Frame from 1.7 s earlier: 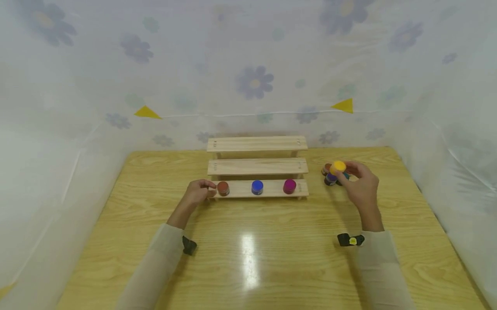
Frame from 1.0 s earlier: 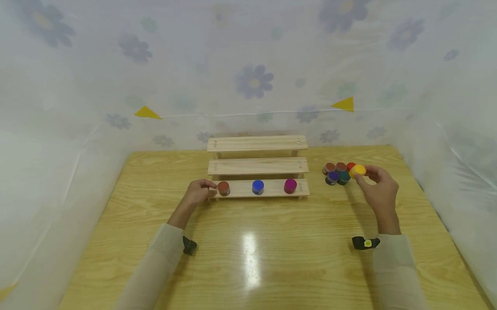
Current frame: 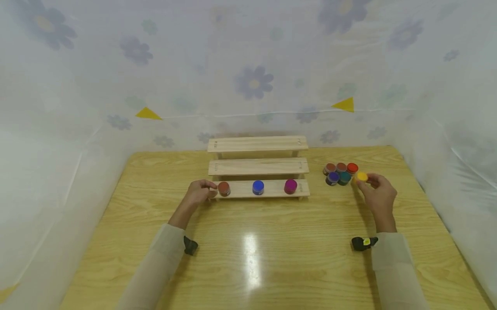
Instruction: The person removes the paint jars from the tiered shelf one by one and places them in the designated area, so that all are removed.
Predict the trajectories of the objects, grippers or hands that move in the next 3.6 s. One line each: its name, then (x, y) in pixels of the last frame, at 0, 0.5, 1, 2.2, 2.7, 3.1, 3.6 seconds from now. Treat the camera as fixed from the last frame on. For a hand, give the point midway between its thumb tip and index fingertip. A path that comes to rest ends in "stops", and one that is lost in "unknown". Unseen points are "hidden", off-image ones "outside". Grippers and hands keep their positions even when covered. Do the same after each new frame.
right hand: (365, 177) (361, 178) (360, 178) (361, 173) (344, 173) (332, 176) (313, 180)

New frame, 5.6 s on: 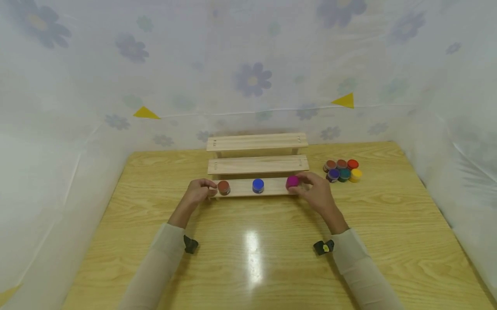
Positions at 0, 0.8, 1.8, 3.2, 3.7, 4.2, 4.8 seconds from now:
magenta-lidded paint jar: (292, 183) (308, 179) (331, 180) (335, 184) stops
right hand: (295, 184) (310, 179) (334, 180) (339, 185) (339, 186) (343, 182) (336, 176)

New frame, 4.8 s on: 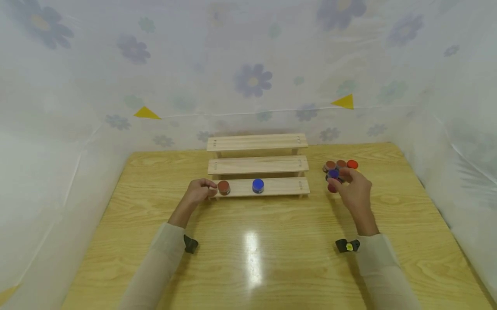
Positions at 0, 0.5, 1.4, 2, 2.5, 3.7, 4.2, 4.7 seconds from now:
blue-lidded paint jar: (258, 185) (258, 185) (258, 185) (258, 185) (258, 185) (272, 181) (285, 178) (301, 177)
right hand: (335, 176) (311, 175) (269, 183) (260, 186) (259, 188) (273, 182) (287, 180) (305, 177)

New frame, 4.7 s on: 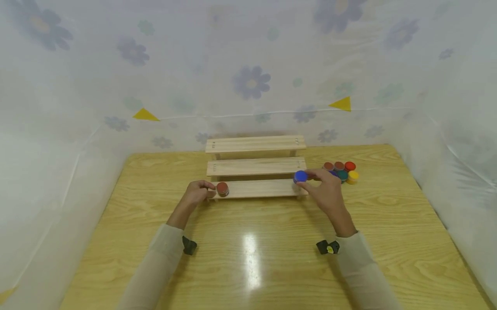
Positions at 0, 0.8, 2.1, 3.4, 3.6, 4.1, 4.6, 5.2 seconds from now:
blue-lidded paint jar: (300, 178) (325, 175) (350, 181) (346, 185) stops
right hand: (303, 178) (328, 176) (353, 182) (350, 186) (350, 186) (350, 186) (358, 181) (341, 171)

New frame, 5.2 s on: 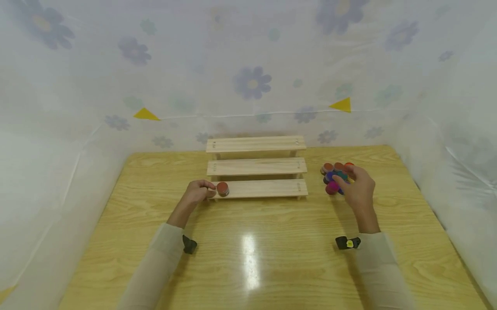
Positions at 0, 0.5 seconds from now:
right hand: (340, 172) (311, 166)

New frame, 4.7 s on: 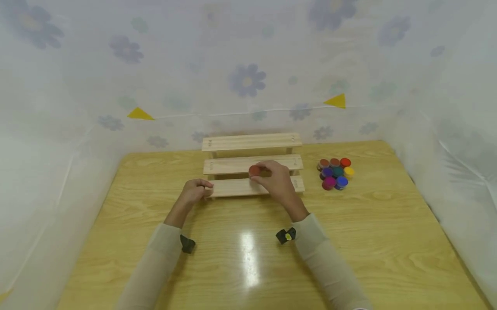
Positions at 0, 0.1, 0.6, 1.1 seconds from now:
brown-lidded paint jar: (255, 172) (258, 171) (276, 167) (292, 165)
right hand: (254, 173) (258, 172) (276, 167) (293, 166)

